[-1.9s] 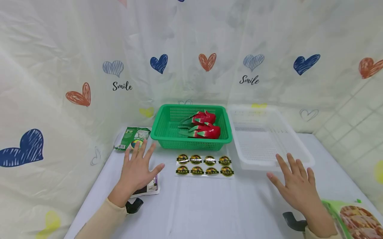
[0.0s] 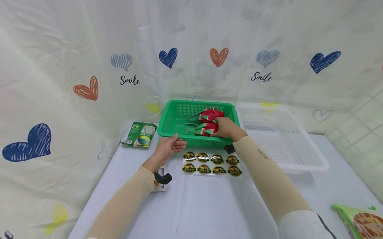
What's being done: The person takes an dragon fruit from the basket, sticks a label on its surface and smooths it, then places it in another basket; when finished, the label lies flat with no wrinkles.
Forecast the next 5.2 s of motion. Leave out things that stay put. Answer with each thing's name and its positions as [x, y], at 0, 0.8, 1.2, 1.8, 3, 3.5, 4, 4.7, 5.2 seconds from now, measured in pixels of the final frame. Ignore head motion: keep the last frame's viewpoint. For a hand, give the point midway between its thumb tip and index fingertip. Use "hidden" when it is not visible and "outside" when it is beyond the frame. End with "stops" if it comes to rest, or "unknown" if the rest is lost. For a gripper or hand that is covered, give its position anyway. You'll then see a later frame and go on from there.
red dragon fruit with green tips: [210, 129] [211, 126] [218, 123] [226, 133] [224, 191] [226, 191] stops
left hand: [186, 138] [184, 136] [184, 136] [184, 135] [184, 134] [185, 136] [191, 153] [192, 153] [195, 154]
right hand: [217, 131] [218, 130] [226, 124] [234, 132] [231, 190] [233, 188] [235, 166] [206, 150] [201, 151]

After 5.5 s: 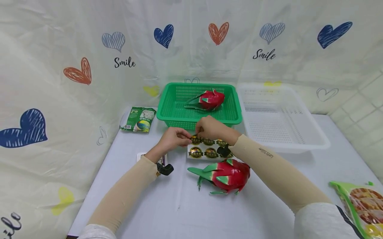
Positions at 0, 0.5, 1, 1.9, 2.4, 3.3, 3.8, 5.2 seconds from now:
round gold and black label: [196, 139] [198, 137] [212, 148] [242, 176] stops
left hand: [196, 140] [193, 139] [206, 136] [240, 178] [239, 177] [238, 175] [241, 183] [236, 175]
right hand: [203, 135] [207, 135] [222, 145] [255, 180] [256, 181] [256, 176] [256, 183] [255, 179]

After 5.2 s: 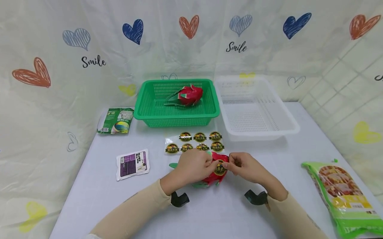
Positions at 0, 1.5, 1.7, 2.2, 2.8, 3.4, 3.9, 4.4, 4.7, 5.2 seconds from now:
red dragon fruit with green tips: [212, 168] [208, 169] [205, 169] [207, 170] [218, 174] [252, 142] [261, 117] [256, 111] [254, 113] [251, 111]
round gold and black label: [220, 168] [219, 170] [218, 169] [218, 171] [234, 173] [272, 140] [279, 112] [270, 105] [263, 105] [262, 104]
left hand: [215, 166] [215, 148] [219, 134] [225, 108] [229, 105] stops
right hand: [234, 169] [212, 166] [210, 167] [211, 169] [224, 172] [262, 139] [272, 111] [265, 105] [260, 106] [259, 106]

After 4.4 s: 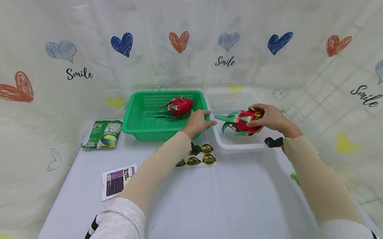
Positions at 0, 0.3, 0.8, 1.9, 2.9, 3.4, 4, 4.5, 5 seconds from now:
left hand: [219, 116] [218, 116] [218, 116] [211, 119] [160, 131] stops
right hand: [254, 116] [249, 116] [248, 116] [246, 116] [194, 107] [184, 105] [181, 107] [180, 105] [190, 105]

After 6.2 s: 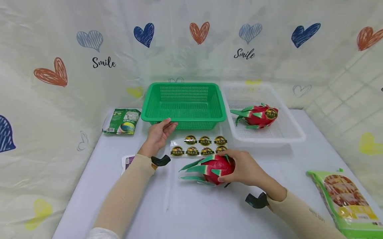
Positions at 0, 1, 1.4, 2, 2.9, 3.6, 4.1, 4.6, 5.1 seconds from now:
red dragon fruit with green tips: [216, 169] [213, 179] [216, 179] stops
round gold and black label: [190, 140] [190, 140] [190, 140] [190, 140] [193, 143] [200, 140] [211, 148] [221, 158] [228, 180]
left hand: [175, 119] [175, 119] [176, 121] [188, 140] [190, 141] [191, 136] [213, 149] [221, 161] [225, 184]
right hand: [223, 168] [214, 178] [222, 164] [211, 142] [198, 140] [207, 137] [219, 143] [233, 162] [240, 183]

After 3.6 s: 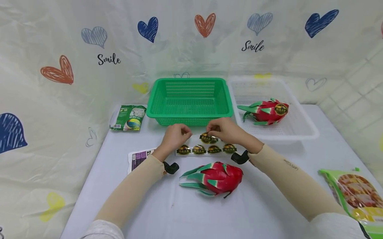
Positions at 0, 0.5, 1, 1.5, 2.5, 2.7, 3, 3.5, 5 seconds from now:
round gold and black label: [206, 137] [217, 146] [227, 156] [234, 179] [232, 175] [229, 174] [232, 179] stops
left hand: [197, 133] [219, 147] [227, 159] [231, 183] [228, 180] [228, 181] [228, 181] [229, 178] [227, 182]
right hand: [213, 134] [225, 141] [239, 160] [247, 182] [245, 183] [244, 182] [246, 180] [245, 181] [256, 183]

